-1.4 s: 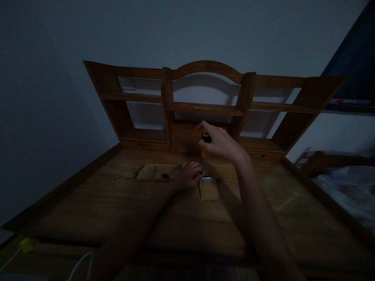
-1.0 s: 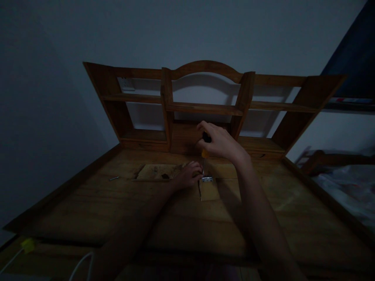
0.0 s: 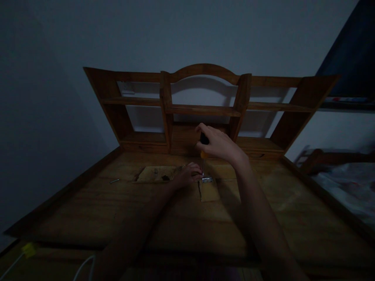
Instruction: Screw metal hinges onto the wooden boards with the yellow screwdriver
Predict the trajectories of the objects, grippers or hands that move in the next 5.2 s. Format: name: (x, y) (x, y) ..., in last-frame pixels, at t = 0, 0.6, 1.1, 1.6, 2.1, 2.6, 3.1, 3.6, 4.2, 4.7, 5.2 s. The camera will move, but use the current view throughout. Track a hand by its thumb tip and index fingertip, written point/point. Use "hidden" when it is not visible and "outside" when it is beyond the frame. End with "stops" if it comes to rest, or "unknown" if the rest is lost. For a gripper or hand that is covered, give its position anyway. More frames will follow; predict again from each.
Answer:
right hand: (199, 143)/(196, 134) (200, 145)/(196, 134) (200, 143)/(196, 134) (201, 140)/(196, 134) (200, 142)/(195, 132) (202, 141)/(197, 133) (201, 142)/(197, 135) (201, 141)/(198, 136) (198, 140)/(198, 137) (200, 139)/(195, 134) (200, 140)/(196, 124)

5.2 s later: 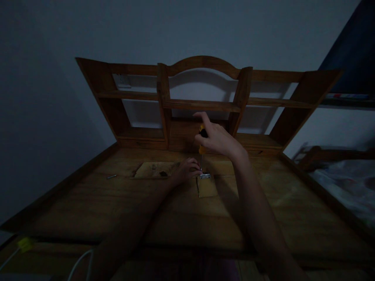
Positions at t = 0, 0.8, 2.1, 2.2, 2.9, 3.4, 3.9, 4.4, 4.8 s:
right hand: (198, 136)/(194, 119) (200, 136)/(197, 133) (199, 136)/(197, 130) (199, 135)/(197, 130) (200, 137)/(197, 130) (198, 137)/(194, 126) (196, 139)/(192, 127) (198, 138)/(193, 128) (195, 136)/(195, 127)

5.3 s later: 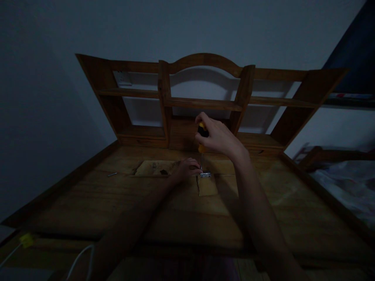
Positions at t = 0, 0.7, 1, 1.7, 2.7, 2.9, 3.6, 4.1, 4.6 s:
yellow and black screwdriver: (202, 143) (201, 144) (201, 143) (200, 143) (201, 142) (201, 142) (210, 128) (216, 127) (241, 115)
long metal screw: hidden hidden hidden hidden (202, 170) (200, 168) (196, 159) (196, 159) hidden
left hand: (203, 172)/(201, 171) (203, 171)/(200, 170) (203, 172)/(200, 170) (203, 172)/(201, 171) (203, 172)/(201, 170) (202, 170)/(200, 169) (196, 160)/(195, 158) (196, 160)/(198, 158) (193, 157)/(195, 156)
right hand: (198, 135)/(196, 126) (198, 137)/(195, 127) (196, 137)/(196, 127) (196, 136)/(195, 126) (197, 136)/(195, 126) (199, 135)/(195, 125) (210, 118)/(213, 105) (217, 116)/(223, 105) (244, 103)/(256, 91)

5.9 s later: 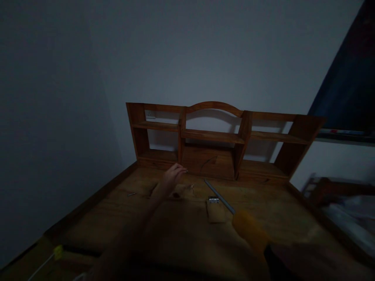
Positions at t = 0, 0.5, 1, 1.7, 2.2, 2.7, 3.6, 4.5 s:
yellow and black screwdriver: hidden hidden outside (250, 178) (249, 186) (247, 184) (227, 195) (223, 200)
small square wooden board: (216, 212) (216, 212) (216, 212) (216, 212) (216, 213) (217, 215) (214, 216) (209, 200)
silver metal hinge: (213, 201) (213, 201) (213, 201) (213, 199) (214, 200) (213, 201) (214, 204) (207, 187)
left hand: (184, 172)/(188, 171) (148, 186)/(149, 186) (152, 186)/(152, 186) (220, 202)/(219, 197) (220, 206)/(219, 197) (219, 206)/(212, 198) (217, 200)/(213, 200) (207, 183)/(205, 187)

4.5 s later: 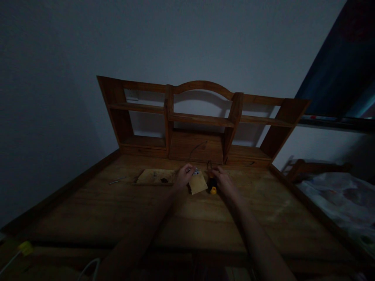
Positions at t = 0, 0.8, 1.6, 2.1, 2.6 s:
yellow and black screwdriver: (212, 180) hidden (247, 188) stops
left hand: (196, 167)/(194, 171) (203, 169)/(201, 173) (200, 171)/(201, 170) stops
right hand: (215, 179)/(207, 172) (206, 175)/(205, 177) stops

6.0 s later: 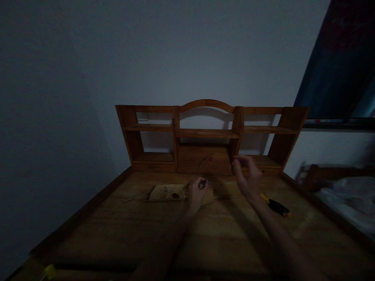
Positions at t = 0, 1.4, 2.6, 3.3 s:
right hand: (233, 167)/(233, 163) (211, 186)/(209, 186) stops

